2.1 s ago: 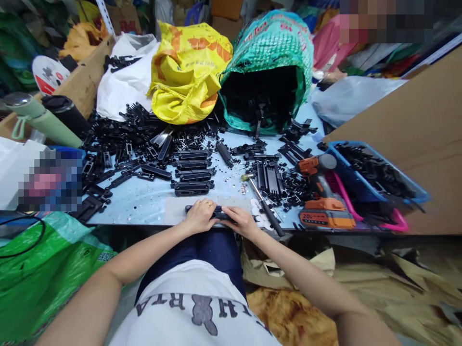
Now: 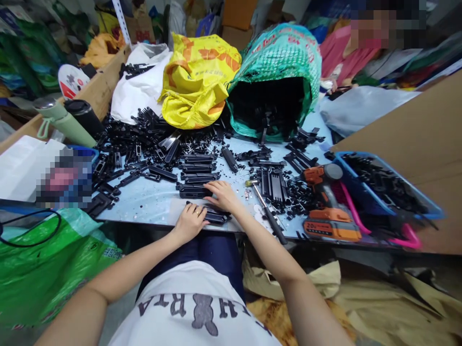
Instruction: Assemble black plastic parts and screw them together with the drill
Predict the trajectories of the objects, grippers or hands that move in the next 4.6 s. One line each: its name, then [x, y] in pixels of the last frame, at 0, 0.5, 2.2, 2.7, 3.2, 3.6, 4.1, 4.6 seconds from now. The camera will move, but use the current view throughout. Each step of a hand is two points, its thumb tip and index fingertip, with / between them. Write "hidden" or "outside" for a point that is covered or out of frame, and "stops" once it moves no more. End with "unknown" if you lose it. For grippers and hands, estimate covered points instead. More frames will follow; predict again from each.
orange cordless drill: [328, 200] [328, 200] [328, 200] [322, 202] [228, 149] [204, 137] [193, 146] [190, 161]
black hinged plastic assembly: [211, 217] [201, 214] stops
left hand: [209, 222]/[209, 211] [190, 208]/[185, 198] [220, 168]/[208, 162] [219, 178]/[206, 166] [225, 186]/[213, 168] [225, 187]/[214, 169] [226, 187]/[213, 169] [221, 207]/[208, 186]

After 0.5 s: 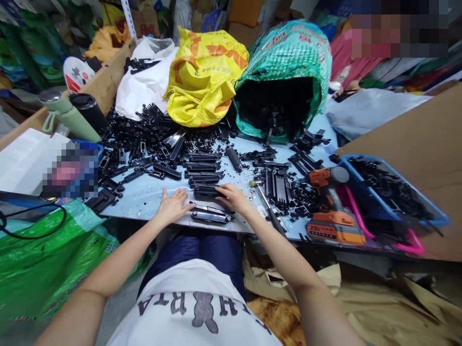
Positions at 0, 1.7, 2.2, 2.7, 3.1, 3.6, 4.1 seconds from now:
orange cordless drill: [333, 203] [333, 203] [329, 205] [237, 148] [213, 135] [202, 144] [198, 159]
left hand: [193, 206]/[189, 196] [225, 167]/[212, 160] [223, 178]/[210, 165] [230, 185]/[217, 167] [230, 186]/[218, 167] [230, 186]/[217, 168] [225, 206]/[212, 185]

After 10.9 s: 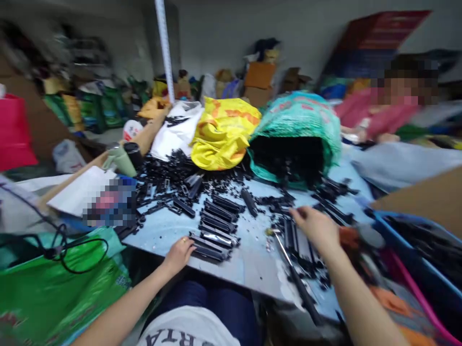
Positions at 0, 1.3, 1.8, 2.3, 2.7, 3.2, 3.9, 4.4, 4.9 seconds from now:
bunch of black plastic assemblies: [218, 226] [211, 242] [40, 234] [44, 272] [79, 268] [79, 268] [79, 268] [79, 268] hidden
bright green woven sack: [58, 288] [58, 288] [58, 288] [58, 288] [45, 298] [12, 320] [35, 294] [49, 290] [49, 290]
left hand: [192, 247]/[193, 245] [203, 243]/[202, 235] [13, 237]/[38, 224] unknown
right hand: [288, 209]/[294, 213] [215, 234]/[212, 217] [41, 234]/[55, 210] [62, 282]/[74, 255] [70, 295]/[92, 274] outside/[86, 337] [84, 300]/[111, 288] [167, 265]/[169, 263] [217, 292]/[218, 296]

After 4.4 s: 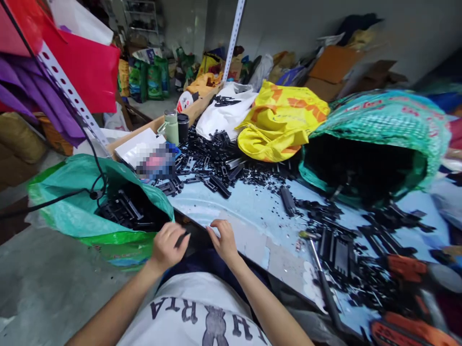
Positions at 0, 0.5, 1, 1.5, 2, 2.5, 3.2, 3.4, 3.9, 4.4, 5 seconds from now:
short black plastic lever: hidden hidden hidden hidden [254, 215] [242, 228] [247, 223] [246, 224] [248, 228] [256, 226] [247, 220]
black plastic channel piece: hidden hidden hidden hidden hidden [241, 171] [280, 244] [280, 254] [262, 236] [265, 231] [254, 230]
left hand: [182, 232]/[183, 229] [204, 173]/[196, 176] [188, 167]/[184, 165] [208, 176]/[204, 174] [236, 217]/[235, 214] [240, 231]/[251, 231] [247, 226]/[249, 220] [244, 226]/[249, 221] [249, 229]/[250, 224] [259, 229]/[263, 221] [250, 222]/[251, 212]
right hand: [209, 230]/[210, 229] [246, 269]/[245, 272] [244, 252]/[244, 256] [233, 202]/[234, 201] [251, 213]/[249, 211] [241, 173]/[246, 178] [277, 249]/[285, 240] [283, 262]/[295, 243] [266, 243]/[264, 231] [268, 238]/[265, 222] [262, 227]/[262, 214]

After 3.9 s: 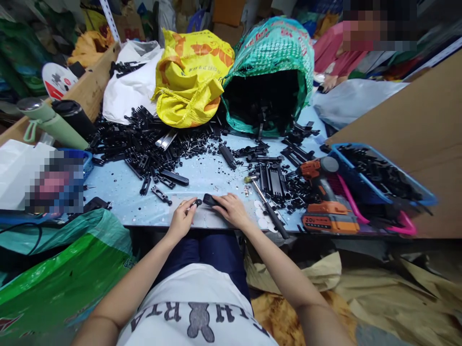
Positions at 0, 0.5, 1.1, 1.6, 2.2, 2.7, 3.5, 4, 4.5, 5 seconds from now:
short black plastic lever: [196, 203] [200, 198] [193, 196] hidden hidden hidden hidden [197, 218] stops
black plastic channel piece: [214, 202] [212, 198] [204, 201] [197, 207] [193, 208] [193, 207] [200, 205] [206, 208] stops
long black plastic arm: hidden hidden hidden [268, 142] [236, 191] [222, 216] [224, 211] [238, 214] stops
small metal screw: hidden hidden hidden hidden hidden hidden hidden hidden [228, 182] [208, 200]
left hand: [195, 205]/[198, 198] [201, 201]/[204, 190] [195, 197]/[194, 187] [201, 207]/[207, 200] [206, 211]/[209, 201] [210, 211]/[212, 203] [218, 206]/[215, 194] [197, 168]/[197, 168] [193, 202]/[190, 202] [196, 207]/[192, 199]
right hand: [216, 208]/[213, 197] [213, 205]/[208, 190] [207, 196]/[205, 183] [265, 154]/[261, 154] [233, 204]/[226, 204] [220, 225]/[223, 218] [220, 217]/[226, 212] [244, 168]/[240, 165] [230, 184]/[231, 181] [209, 208]/[208, 200]

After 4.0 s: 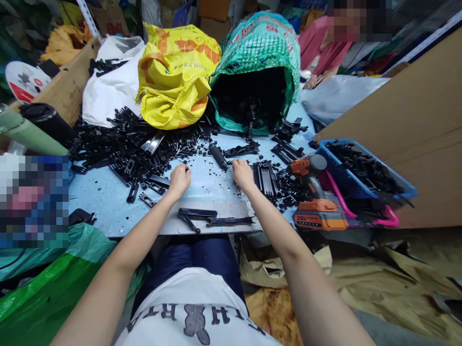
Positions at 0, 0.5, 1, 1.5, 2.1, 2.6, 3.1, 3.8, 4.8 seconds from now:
short black plastic lever: [189, 223] [189, 223] [191, 223] [191, 223] [188, 222] [190, 222] [191, 224] [210, 276] [175, 172]
black plastic channel piece: [198, 212] [199, 212] [195, 211] [195, 211] [198, 212] [199, 212] [198, 213] [239, 282] [183, 170]
long black plastic arm: [230, 221] [230, 221] [230, 221] [230, 221] [230, 221] [215, 226] [212, 228] [236, 303] hidden
black plastic channel piece: [218, 158] [218, 158] [218, 158] [218, 158] [218, 158] [218, 158] [218, 158] hidden [204, 160]
small metal screw: hidden [219, 184] [199, 204] [189, 209] hidden hidden hidden hidden hidden
left hand: [186, 171]/[186, 171] [183, 208]/[180, 208] [187, 213]/[183, 204] [188, 210]/[185, 210] [173, 210]/[174, 205] [182, 211]/[182, 206] [186, 219]/[189, 208] [208, 258]/[204, 256] [122, 161]/[110, 162]
right hand: [234, 169]/[231, 165] [221, 186]/[222, 183] [200, 213]/[199, 204] [190, 213]/[192, 210] [228, 194]/[229, 192] [216, 210]/[216, 209] [215, 219]/[211, 212] [248, 275]/[240, 257] [207, 165]/[210, 157]

